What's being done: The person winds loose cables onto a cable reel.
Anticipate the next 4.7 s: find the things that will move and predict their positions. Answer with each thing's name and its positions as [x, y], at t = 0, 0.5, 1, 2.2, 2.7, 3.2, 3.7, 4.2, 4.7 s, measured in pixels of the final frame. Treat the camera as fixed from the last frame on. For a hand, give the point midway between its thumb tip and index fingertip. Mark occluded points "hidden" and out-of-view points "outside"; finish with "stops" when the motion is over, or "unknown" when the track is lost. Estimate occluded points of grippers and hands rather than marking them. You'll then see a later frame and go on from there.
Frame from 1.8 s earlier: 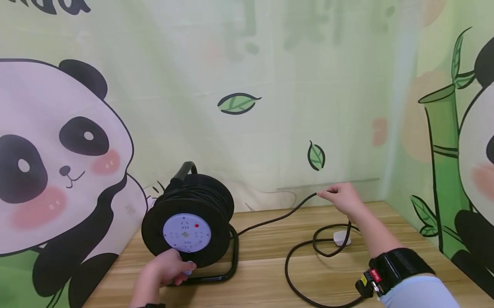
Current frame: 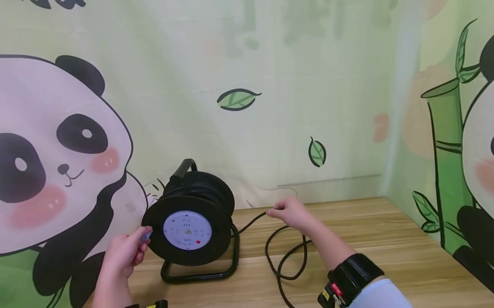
black power cable with white plug: [267, 214] [257, 236] [247, 240] [310, 224] [316, 204] [344, 194] [346, 194] [339, 196] [327, 199]
left hand: [157, 226] [160, 210] [170, 202] [166, 202] [163, 202] [164, 202] [165, 202] [173, 201] [188, 201]
right hand: [266, 211] [248, 216] [241, 223] [294, 210] [318, 202] [347, 194] [350, 195] [340, 196] [327, 199]

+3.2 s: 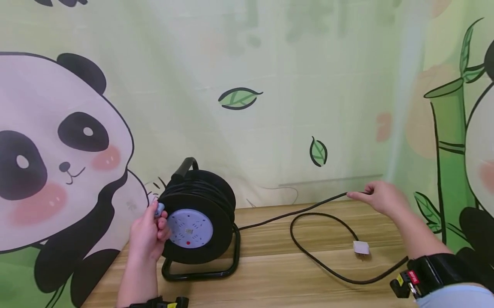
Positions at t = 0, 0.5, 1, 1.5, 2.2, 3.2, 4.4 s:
black power cable with white plug: [345, 194] [347, 195] [341, 196] [328, 199] [305, 216] [269, 223] [273, 224]
left hand: [165, 201] [166, 201] [174, 200] [188, 200] [215, 213] [224, 238] [223, 243]
right hand: [348, 194] [351, 195] [342, 196] [328, 199] [300, 202] [265, 209] [271, 213]

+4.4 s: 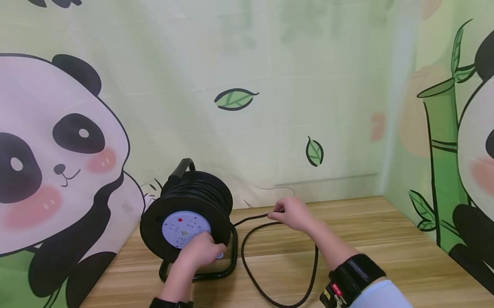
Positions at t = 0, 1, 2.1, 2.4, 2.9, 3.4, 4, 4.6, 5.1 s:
black power cable with white plug: [270, 223] [319, 198] [350, 185] [347, 186] [338, 189] [326, 193] [310, 198] [297, 202] [285, 206]
left hand: [220, 243] [221, 244] [220, 246] [218, 249] [212, 253] [201, 258] [182, 258] [166, 251] [157, 240]
right hand: [268, 212] [320, 198] [347, 184] [343, 185] [334, 188] [323, 192] [309, 196] [296, 201] [284, 206]

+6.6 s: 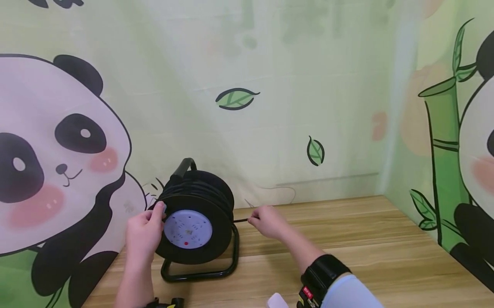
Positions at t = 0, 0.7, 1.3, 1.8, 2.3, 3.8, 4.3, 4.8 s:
black power cable with white plug: [247, 220] [239, 223] [263, 216] [293, 207] [334, 197] [296, 204] [282, 209] [266, 216]
left hand: [169, 206] [179, 203] [178, 203] [177, 203] [178, 203] [215, 218] [221, 230] [220, 241]
right hand: [248, 217] [240, 221] [262, 214] [297, 207] [331, 195] [295, 202] [281, 208] [267, 214]

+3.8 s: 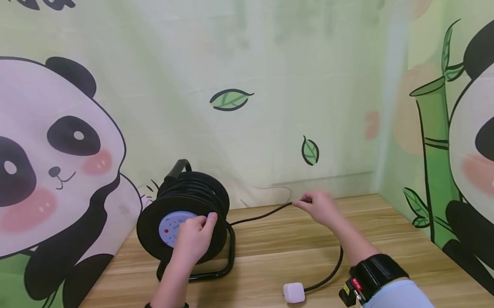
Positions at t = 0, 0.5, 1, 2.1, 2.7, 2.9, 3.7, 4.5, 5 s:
black power cable with white plug: [291, 204] [277, 209] [261, 215] [246, 225] [251, 224] [259, 221] [299, 207] [306, 208] [303, 210]
left hand: [210, 219] [216, 230] [215, 241] [212, 245] stops
right hand: [290, 202] [276, 207] [262, 214] [248, 222] [252, 221] [259, 219] [303, 206] [331, 201] [329, 202]

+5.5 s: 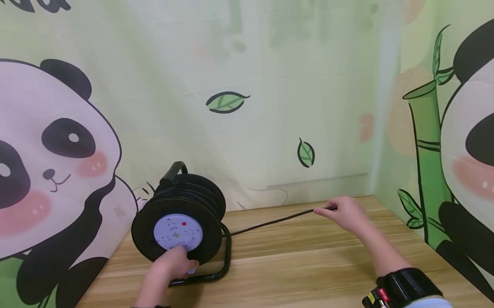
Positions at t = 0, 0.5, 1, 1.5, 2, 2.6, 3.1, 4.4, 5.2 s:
black power cable with white plug: [289, 217] [282, 218] [272, 221] [266, 223] [251, 227] [239, 232] [238, 231] [229, 245] [208, 266]
left hand: [195, 259] [184, 261] [168, 260] [156, 252] [147, 233] [151, 212] [160, 207] [198, 208] [212, 219]
right hand: [313, 209] [303, 210] [291, 214] [279, 219] [257, 225] [241, 230] [246, 224] [225, 241] [231, 234]

